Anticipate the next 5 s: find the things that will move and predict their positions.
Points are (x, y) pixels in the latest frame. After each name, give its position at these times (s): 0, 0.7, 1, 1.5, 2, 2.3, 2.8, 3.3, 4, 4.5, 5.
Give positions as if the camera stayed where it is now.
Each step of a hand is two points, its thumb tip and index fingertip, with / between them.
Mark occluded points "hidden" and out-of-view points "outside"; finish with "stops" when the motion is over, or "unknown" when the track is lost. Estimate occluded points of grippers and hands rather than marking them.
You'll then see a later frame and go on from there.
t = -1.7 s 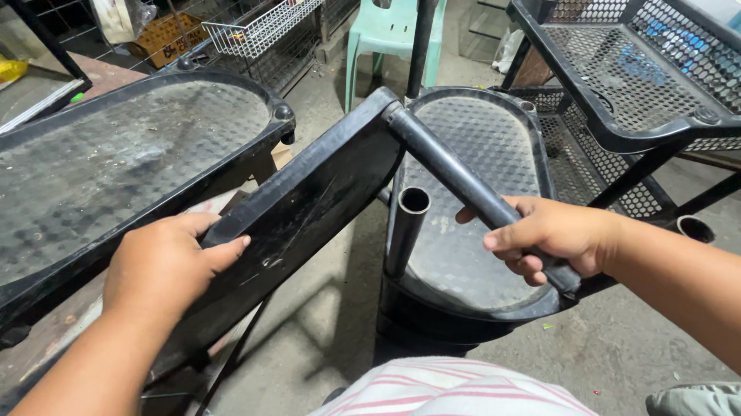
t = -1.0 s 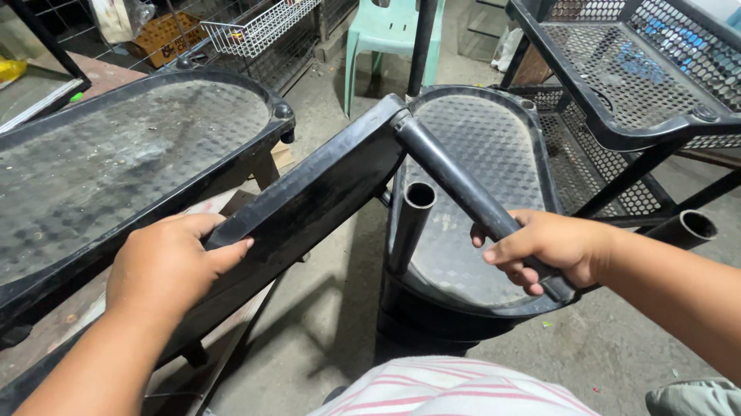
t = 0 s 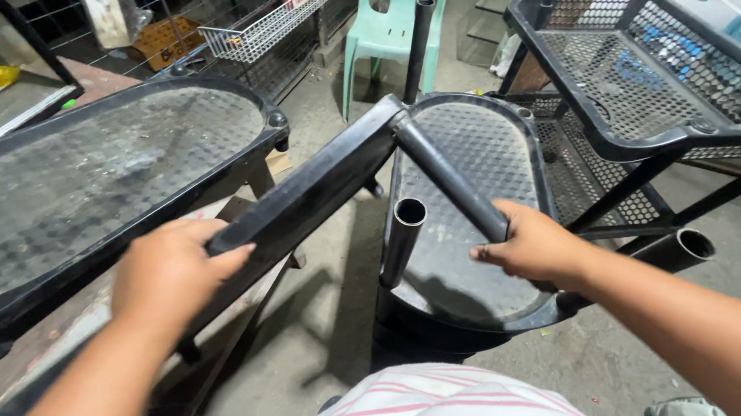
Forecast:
dusty black plastic shelf tray: (266, 231) (260, 241) (265, 246) (258, 254) (268, 251) (254, 251) (264, 237) (267, 261) (272, 240) (274, 242) (277, 244)
black plastic tube: (475, 206) (475, 218) (491, 225) (478, 218) (480, 221) (483, 220) (479, 209) (493, 223) (480, 204) (486, 211) (484, 209)
left hand: (249, 253)/(232, 239) (245, 263)/(227, 248) (242, 263)/(223, 247) (240, 264)/(223, 247) (257, 271)/(239, 255) (232, 265)/(214, 246) (244, 258)/(226, 240) (246, 259)/(228, 227) (251, 217)/(219, 225) (252, 218)/(219, 228) (253, 229)/(221, 225)
right hand: (473, 251)/(482, 237) (465, 262)/(468, 239) (500, 257)/(470, 251) (481, 252)/(473, 244) (477, 260)/(487, 235) (482, 248)/(475, 255) (475, 250)/(490, 227) (498, 266)/(487, 257) (479, 254)/(491, 227) (495, 260)/(498, 242) (507, 252)/(493, 258)

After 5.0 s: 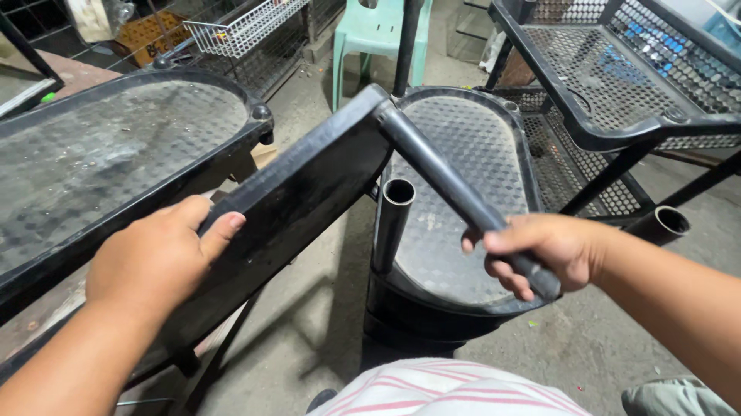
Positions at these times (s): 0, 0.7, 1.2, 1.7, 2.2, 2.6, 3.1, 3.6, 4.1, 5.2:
dusty black plastic shelf tray: (261, 233) (257, 237) (264, 238) (253, 244) (256, 258) (238, 236) (172, 196) (129, 185) (114, 166) (216, 176)
black plastic tube: (465, 199) (466, 197) (461, 214) (458, 216) (463, 221) (495, 249) (499, 285) (492, 273) (496, 273) (605, 182)
black tiered plastic rack: (446, 206) (446, 206) (446, 206) (446, 206) (446, 206) (446, 206) (446, 206) (446, 206) (446, 206) (493, 200)
black plastic tube: (390, 226) (390, 226) (390, 226) (390, 226) (390, 226) (390, 226) (390, 226) (390, 226) (390, 226) (409, 239)
left hand: (236, 218)/(204, 214) (234, 220)/(203, 226) (253, 234)/(216, 242) (247, 242)/(210, 251) (234, 244)/(201, 251) (178, 221)/(153, 248) (49, 175)/(65, 215) (40, 222)/(51, 254) (19, 257)/(47, 261) (413, 288)/(369, 233)
right hand: (486, 240)/(474, 247) (479, 220)/(472, 236) (466, 257)/(479, 225) (466, 257)/(475, 234) (462, 253)/(467, 246) (487, 281)/(498, 261) (482, 308)/(491, 299) (473, 299)/(482, 289) (474, 296)/(484, 284) (598, 223)/(614, 198)

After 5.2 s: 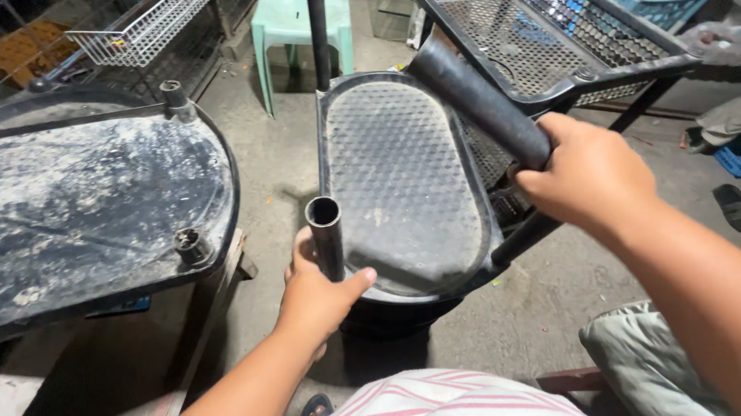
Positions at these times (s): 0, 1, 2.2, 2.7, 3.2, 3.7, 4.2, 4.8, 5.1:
black plastic tube: (521, 139) (466, 196) (467, 195) (463, 212) (457, 187) (445, 190) (462, 240) (506, 296) (471, 297)
black tiered plastic rack: (403, 185) (389, 197) (426, 211) (425, 218) (379, 218) (392, 219) (398, 255) (446, 270) (442, 256)
black plastic tube: (329, 243) (268, 220) (330, 244) (303, 255) (218, 235) (235, 236) (235, 249) (299, 176) (302, 148)
left hand: (366, 279)/(312, 233) (324, 239)/(244, 215) (489, 288)/(462, 258) (478, 339)/(458, 293) (219, 230)/(102, 194) (214, 202)/(179, 184) (213, 213)/(191, 201) (288, 143)/(281, 117) (308, 109)/(251, 79)
right hand: (522, 179)/(532, 152) (463, 244)/(471, 219) (475, 254)/(469, 240) (458, 239)/(461, 234) (438, 203)/(441, 211) (427, 201)/(425, 206) (440, 253)/(448, 254) (472, 295)/(480, 295) (448, 298)/(455, 296)

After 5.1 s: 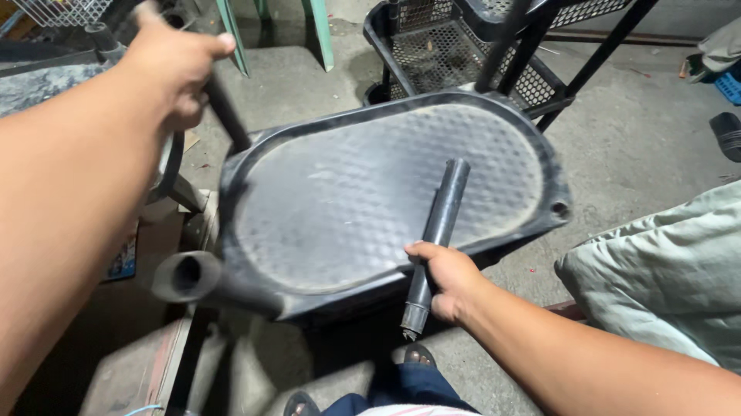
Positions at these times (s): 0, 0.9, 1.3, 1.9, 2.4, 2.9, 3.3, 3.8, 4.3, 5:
black plastic tube: (435, 245) (507, 195) (505, 203) (481, 215) (447, 216) (428, 241) (426, 245) (428, 243) (424, 250) (421, 252)
black tiered plastic rack: (388, 202) (369, 187) (379, 173) (377, 179) (373, 182) (370, 180) (370, 188) (369, 186) stops
black plastic tube: (215, 92) (204, 273) (198, 217) (197, 223) (194, 213) (204, 216) (200, 225) (193, 232) (194, 222) (191, 235)
left hand: (225, 48)/(153, 17) (241, 263)/(215, 244) (224, 210)/(203, 191) (199, 152)/(190, 152) (186, 125)/(184, 125) (225, 117)/(218, 120) (227, 141)/(223, 135) (222, 158)/(207, 125) (183, 116)/(176, 146) (213, 164)/(119, 135)
right hand: (412, 248)/(420, 246) (474, 189)/(472, 198) (474, 195)/(470, 206) (455, 218)/(457, 228) (435, 242)/(450, 222) (425, 269)/(426, 232) (428, 273)/(426, 230) (427, 270)/(429, 227) (425, 279)/(421, 234) (419, 281)/(417, 237)

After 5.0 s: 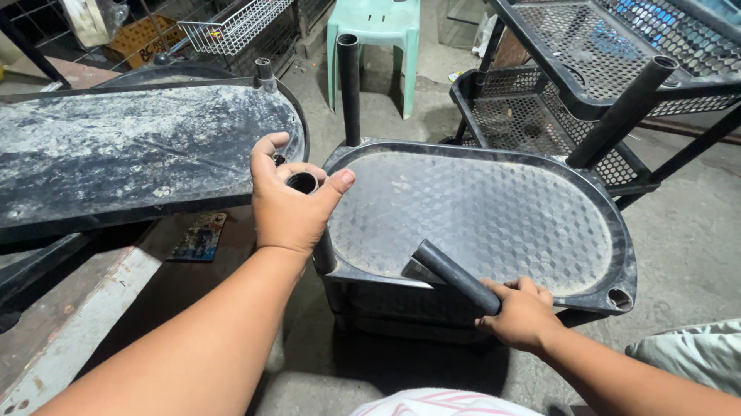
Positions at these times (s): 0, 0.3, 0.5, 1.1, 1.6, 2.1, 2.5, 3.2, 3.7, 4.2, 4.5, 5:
black plastic tube: (484, 298) (484, 298) (484, 298) (484, 300) (486, 303) (491, 303) (492, 305) (512, 277) (594, 274) outside outside (720, 265)
left hand: (348, 176)/(288, 141) (340, 174)/(298, 144) (339, 176)/(303, 148) (336, 178)/(305, 153) (337, 191)/(316, 169) (338, 181)/(320, 188) (341, 199)/(323, 192) (342, 195)/(324, 192) (333, 192)/(316, 186) (324, 180)/(307, 177) (322, 177)/(302, 174) (326, 175)/(305, 171)
right hand: (479, 326)/(482, 284) (479, 326)/(481, 283) (479, 326)/(480, 282) (478, 327)/(479, 283) (479, 329)/(479, 284) (484, 329)/(480, 282) (486, 329)/(480, 282) (495, 302)/(500, 273) (584, 260)/(579, 267) (700, 255)/(721, 238) (685, 264)/(708, 243) (677, 268)/(696, 232)

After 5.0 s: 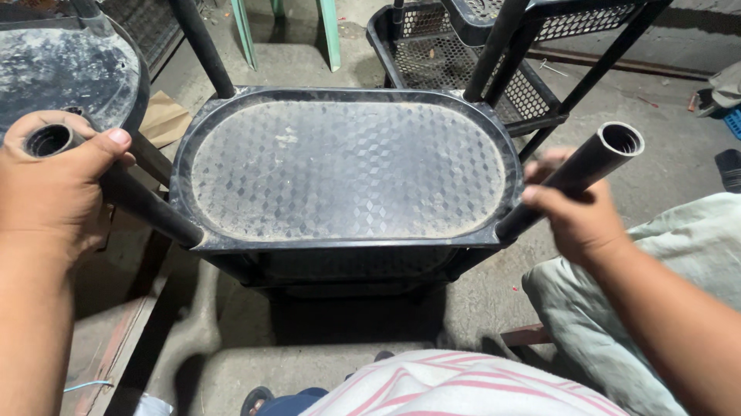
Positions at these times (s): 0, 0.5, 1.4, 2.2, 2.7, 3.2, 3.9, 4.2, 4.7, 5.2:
black plastic tube: (567, 185) (560, 180) (551, 183) (556, 178) (551, 182) (555, 180) (610, 160) (621, 168) (609, 156) (568, 187)
right hand: (532, 194)/(548, 155) (570, 127)/(580, 123) (571, 125)/(572, 129) (565, 135)/(583, 124) (553, 131)/(584, 125) (569, 151)/(588, 139) (685, 90)/(692, 98) (699, 96)/(702, 108) (643, 104)/(653, 111) (588, 147)/(605, 145)

